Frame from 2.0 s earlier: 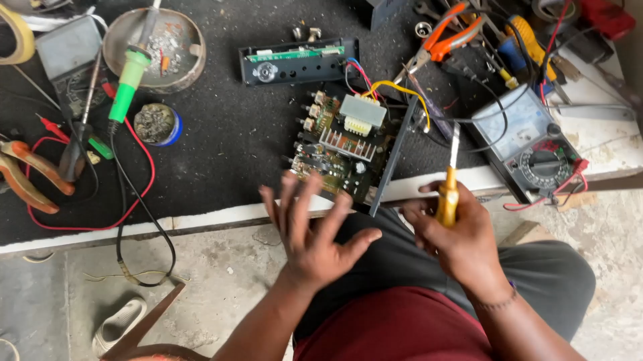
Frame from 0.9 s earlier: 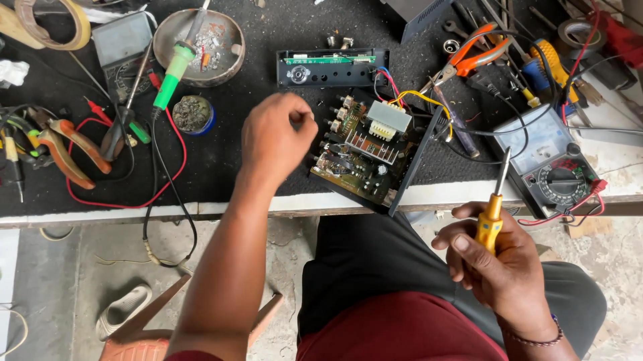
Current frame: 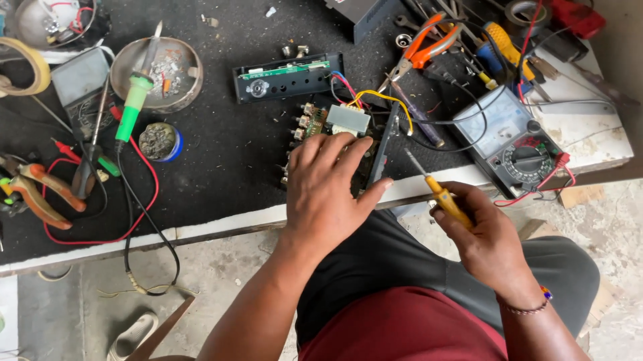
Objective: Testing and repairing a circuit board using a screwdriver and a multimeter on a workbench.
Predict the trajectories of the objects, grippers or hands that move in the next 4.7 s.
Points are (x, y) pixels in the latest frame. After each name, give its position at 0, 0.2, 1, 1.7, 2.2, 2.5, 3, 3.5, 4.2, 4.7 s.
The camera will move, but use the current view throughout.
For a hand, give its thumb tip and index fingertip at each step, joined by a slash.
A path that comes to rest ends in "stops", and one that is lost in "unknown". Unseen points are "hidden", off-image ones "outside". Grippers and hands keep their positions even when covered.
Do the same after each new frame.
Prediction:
yellow-handled screwdriver: (441, 195) (439, 196) (433, 190) (438, 182) (434, 177) (433, 177) (434, 176) (431, 175) (435, 173) (437, 174)
green amplifier circuit board: (323, 142) (322, 135) (322, 134) (324, 130) (320, 131) stops
left hand: (389, 179)/(368, 142) (394, 181)/(370, 154) (380, 182)/(374, 151) stops
right hand: (438, 214)/(440, 191) (440, 214)/(440, 190) (429, 201)/(431, 182) (434, 194)/(437, 174) (441, 187)/(434, 170) (437, 187)/(436, 169) (438, 187)/(438, 171) (445, 185)/(438, 175) (438, 184)/(438, 164) (440, 184)/(439, 166)

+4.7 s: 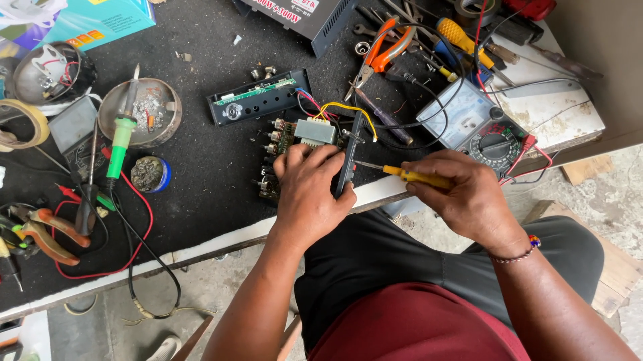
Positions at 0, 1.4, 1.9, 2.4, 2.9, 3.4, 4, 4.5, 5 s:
yellow-handled screwdriver: (402, 173) (404, 173) (404, 174) (406, 176) (405, 176) (405, 175) (405, 176) (414, 177) (419, 181)
left hand: (349, 190)/(344, 162) (349, 189)/(345, 162) (349, 186)/(344, 148) (349, 185)/(345, 152) (349, 185)/(346, 150) (349, 185)/(346, 151) (348, 184)/(345, 151) (349, 184)/(343, 153) (357, 183)/(345, 158)
right hand: (407, 182)/(403, 166) (407, 183)/(408, 164) (407, 181)/(409, 163) (409, 187)/(410, 171) (407, 183)/(407, 166) (412, 179)/(410, 166) (408, 184)/(411, 167) (417, 186)/(420, 170) (426, 191)/(429, 176)

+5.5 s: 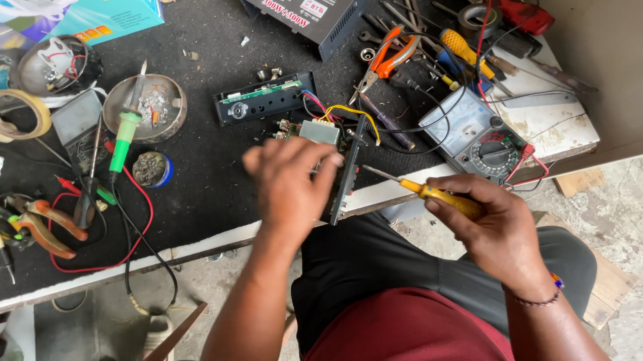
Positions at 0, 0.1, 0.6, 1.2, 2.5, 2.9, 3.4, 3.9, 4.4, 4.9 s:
yellow-handled screwdriver: (422, 190) (433, 192) (442, 189) (441, 97) (406, 68) stops
green amplifier circuit board: (327, 180) (327, 180) (327, 180) (286, 174) (301, 181) (305, 175) (294, 179) (282, 188) (238, 186) (232, 186)
black metal chassis with transformer: (338, 163) (338, 163) (338, 163) (338, 163) (336, 167) (338, 163) (340, 162) (345, 162) (343, 161) (350, 156)
left hand: (339, 157)/(334, 151) (281, 134)/(282, 127) (249, 125)/(242, 130) (290, 186)/(288, 168) (301, 170)/(310, 161) (302, 171)/(308, 162) (291, 173)/(302, 164) (274, 179)/(284, 169) (233, 175)/(237, 160) (237, 175)/(240, 159)
right hand: (431, 205)/(432, 191) (441, 207)/(443, 189) (446, 206)/(450, 188) (452, 113)/(448, 86) (333, 225)/(340, 174) (337, 220)/(357, 162) (348, 215)/(362, 162) (361, 207)/(373, 158) (380, 191)/(388, 148) (404, 171)/(402, 137)

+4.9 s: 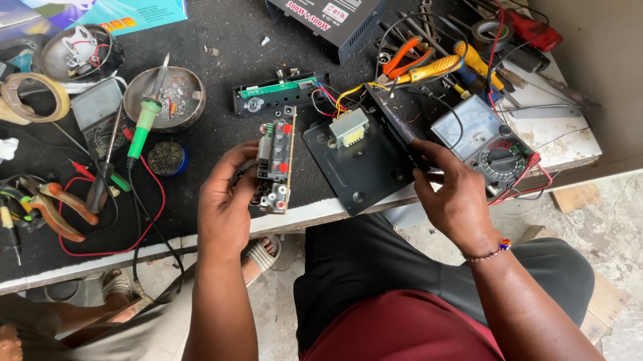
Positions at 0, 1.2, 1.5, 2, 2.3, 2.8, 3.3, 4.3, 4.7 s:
green amplifier circuit board: (273, 165) (352, 189) (354, 190) (331, 178) (323, 179) (333, 169) (330, 168) stops
black metal chassis with transformer: (364, 155) (377, 143) stops
left hand: (259, 166)/(263, 150) (323, 180)/(357, 168) (321, 181)/(353, 169) (299, 151)/(330, 137) (300, 147)/(331, 135) (307, 149)/(335, 138) (316, 160)/(342, 154) (314, 165)/(346, 156) (312, 162)/(348, 158)
right hand: (417, 172)/(417, 139) (424, 201)/(428, 177) (423, 204)/(426, 179) (420, 214)/(426, 184) (432, 281)/(418, 253) (430, 261)/(427, 254) (409, 253)/(415, 246) (535, 132)/(539, 125) (494, 54)/(498, 51)

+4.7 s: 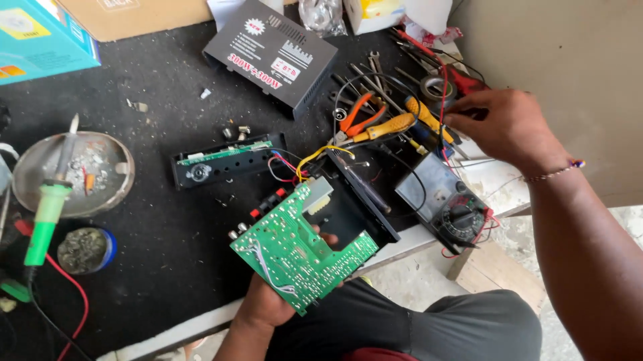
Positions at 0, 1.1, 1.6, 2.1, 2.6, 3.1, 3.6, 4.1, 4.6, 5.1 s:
purple translucent tester screwdriver: (369, 191) (369, 191) (368, 184) (502, 178) (429, 236) (422, 245) (382, 262) (389, 261) (387, 255) (389, 253)
left hand: (279, 246)/(317, 233) (281, 255)/(316, 232) (295, 256)/(327, 236) (295, 253)/(327, 234) stops
right hand: (448, 121)/(450, 115) (403, 203)/(399, 186) (377, 200)/(377, 181) (512, 179)/(515, 155) (462, 224)/(423, 210) (414, 252)/(411, 235) (356, 268)/(364, 254) (360, 264)/(367, 258) (361, 259)/(371, 250) (362, 257)/(372, 251)

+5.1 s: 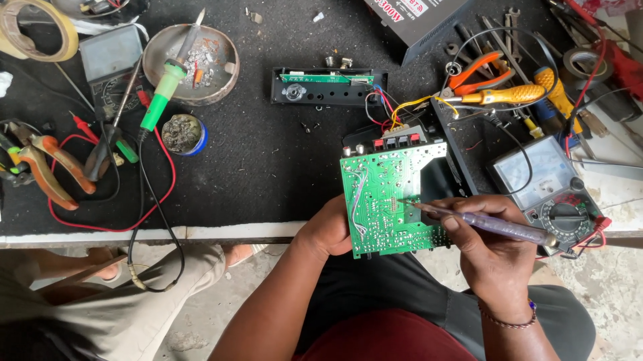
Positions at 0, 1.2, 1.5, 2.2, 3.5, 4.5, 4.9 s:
purple translucent tester screwdriver: (484, 222) outside (620, 240) (524, 288) (531, 301) (488, 310) (484, 315)
right hand: (447, 219)/(461, 216) outside unknown

